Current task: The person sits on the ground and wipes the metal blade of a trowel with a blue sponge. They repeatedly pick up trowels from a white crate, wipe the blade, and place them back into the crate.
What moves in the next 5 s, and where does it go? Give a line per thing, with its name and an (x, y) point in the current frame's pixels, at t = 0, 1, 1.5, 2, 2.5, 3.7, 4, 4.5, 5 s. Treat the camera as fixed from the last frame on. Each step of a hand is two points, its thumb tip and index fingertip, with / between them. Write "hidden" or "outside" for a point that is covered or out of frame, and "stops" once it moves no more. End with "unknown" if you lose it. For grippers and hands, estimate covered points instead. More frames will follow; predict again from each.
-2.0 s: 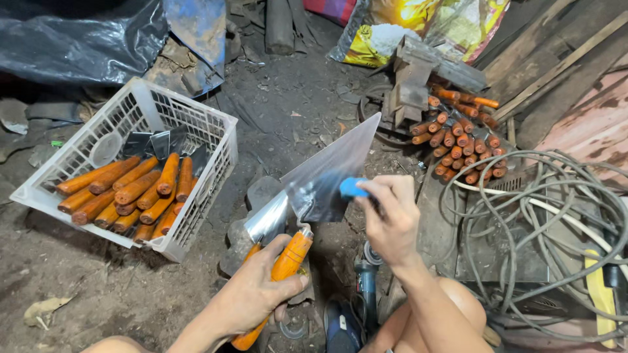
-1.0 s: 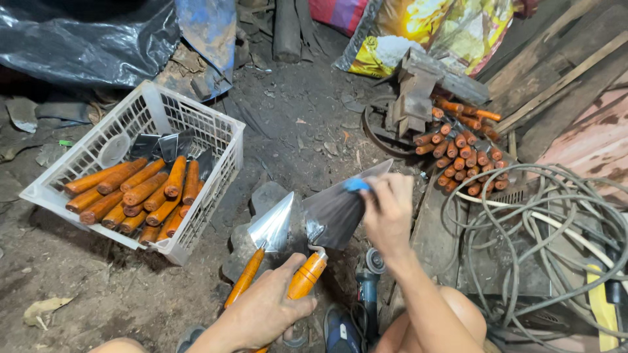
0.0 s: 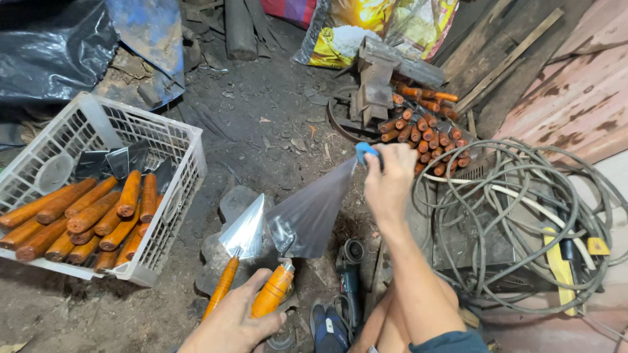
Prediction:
blue sponge: (366, 153) (290, 215) (290, 222) (281, 223) (280, 222) (289, 233) (303, 199) (284, 224) (353, 160)
steel trowel with orange wooden handle: (286, 255) (268, 228) (247, 216) (253, 213) (264, 236) (273, 242) (282, 248) (282, 255) (282, 262)
left hand: (279, 321)/(267, 276) (274, 274)/(246, 246) (262, 247)/(256, 236) (266, 241)/(267, 244) (280, 257)/(275, 254) (278, 277)/(255, 243) (279, 285)/(260, 250) (282, 290)/(266, 249) (276, 297)/(264, 256)
right hand: (368, 154)/(374, 149) (309, 233)/(296, 212) (306, 238)/(294, 219) (294, 240)/(283, 221) (299, 234)/(282, 222) (298, 236)/(297, 222) (311, 207)/(315, 199) (295, 224)/(297, 214) (355, 165)/(357, 156)

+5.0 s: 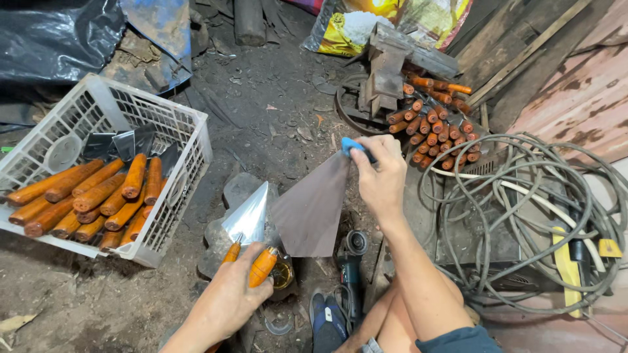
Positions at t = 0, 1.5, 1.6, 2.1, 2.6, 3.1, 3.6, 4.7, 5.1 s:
blue sponge: (352, 147) (292, 206) (277, 226) (285, 209) (337, 147) (277, 228) (300, 171) (344, 152) (328, 149)
steel trowel with orange wooden handle: (278, 248) (270, 228) (264, 224) (272, 206) (287, 234) (289, 244) (288, 241) (66, 138) (87, 139)
left hand: (270, 282)/(260, 242) (270, 265)/(251, 231) (274, 251)/(246, 216) (275, 255)/(255, 212) (277, 293)/(272, 243) (275, 295)/(283, 246) (272, 304)/(280, 246) (61, 164)/(54, 137) (81, 159)/(74, 138)
right hand: (355, 152)/(357, 143) (295, 213)/(296, 202) (289, 223)/(288, 211) (304, 219)/(291, 203) (342, 149)/(344, 140) (292, 230)/(274, 221) (311, 180)/(312, 167) (346, 154)/(352, 147) (329, 153)/(335, 145)

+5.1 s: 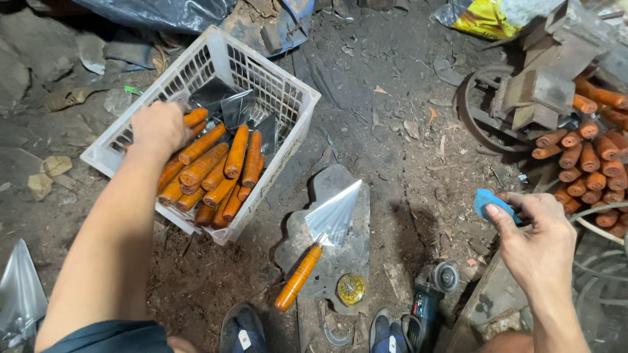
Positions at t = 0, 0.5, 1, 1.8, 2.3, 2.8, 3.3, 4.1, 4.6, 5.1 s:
blue sponge: (492, 205) (483, 212) (484, 253) (498, 338) (461, 348) (509, 310) (500, 308) (438, 331) (510, 284) (575, 254)
steel trowel with orange wooden handle: (200, 114) (205, 130) stops
steel trowel with orange wooden handle: (320, 240) (320, 240) (334, 237) (435, 322) (407, 312) (408, 324) (407, 323) (417, 344) (413, 345) (406, 316)
left hand: (191, 134)/(188, 110) (254, 143)/(260, 135) (342, 270)/(336, 265) outside outside/(400, 349) outside outside/(392, 347) outside outside outside/(382, 343)
right hand: (492, 211)/(504, 202) (483, 217)/(496, 208) (482, 258)/(494, 244) (521, 342)/(531, 338) outside (530, 319)/(536, 311) (532, 316)/(528, 309) (462, 333)/(457, 326) (516, 294)/(534, 290) (578, 269)/(601, 257)

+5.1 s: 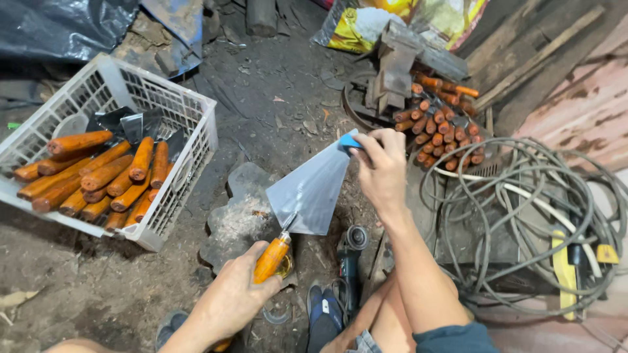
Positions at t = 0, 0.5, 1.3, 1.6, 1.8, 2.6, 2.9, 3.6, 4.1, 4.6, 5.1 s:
blue sponge: (350, 142) (297, 207) (286, 204) (279, 210) (281, 203) (321, 169) (288, 209) (311, 172) (360, 137) (311, 202) (355, 147)
steel trowel with orange wooden handle: (286, 229) (272, 205) (254, 205) (276, 220) (273, 213) (280, 224) (275, 221) (288, 232) (290, 242) (260, 211) (279, 238)
left hand: (280, 280)/(262, 242) (283, 248)/(278, 238) (267, 237)/(265, 246) (283, 249)/(278, 264) (280, 247)/(273, 268) (277, 260)/(265, 233) (271, 260)/(256, 228) (279, 271)/(266, 234) (275, 279)/(265, 240) (266, 250)/(252, 222) (269, 275)/(264, 239)
right hand: (356, 152)/(359, 138) (313, 222)/(307, 202) (294, 214)/(292, 197) (295, 216)/(284, 204) (299, 206)/(289, 196) (325, 181)/(328, 168) (302, 210)/(299, 200) (311, 180)/(316, 169) (359, 139)/(363, 130) (315, 212)/(315, 196) (360, 151)/(362, 141)

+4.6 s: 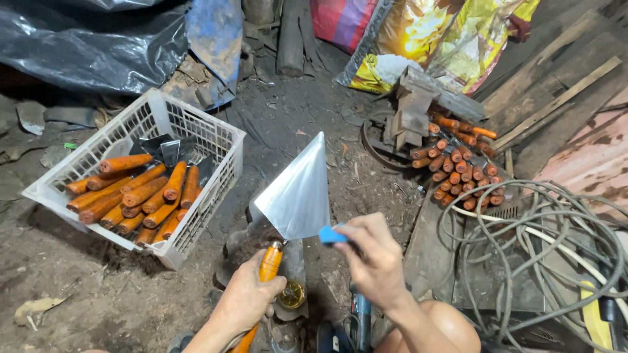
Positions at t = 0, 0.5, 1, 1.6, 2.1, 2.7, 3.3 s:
blue sponge: (332, 235) (375, 185) (366, 219) (384, 192) (331, 241) (396, 187) (366, 191)
steel trowel with orange wooden handle: (281, 240) (296, 269) (292, 256) (298, 275) (284, 244) (222, 221) (174, 158)
left hand: (285, 279)/(272, 251) (285, 306)/(281, 268) (299, 302)/(301, 286) (293, 326)/(303, 303) (250, 274)/(253, 246) (200, 244)/(195, 223) (177, 148)/(182, 155)
right hand: (335, 245)/(336, 230) (379, 189)/(382, 180) (369, 222)/(367, 214) (386, 195)/(387, 186) (346, 247)/(336, 231) (395, 188)/(401, 183) (366, 194)/(372, 184)

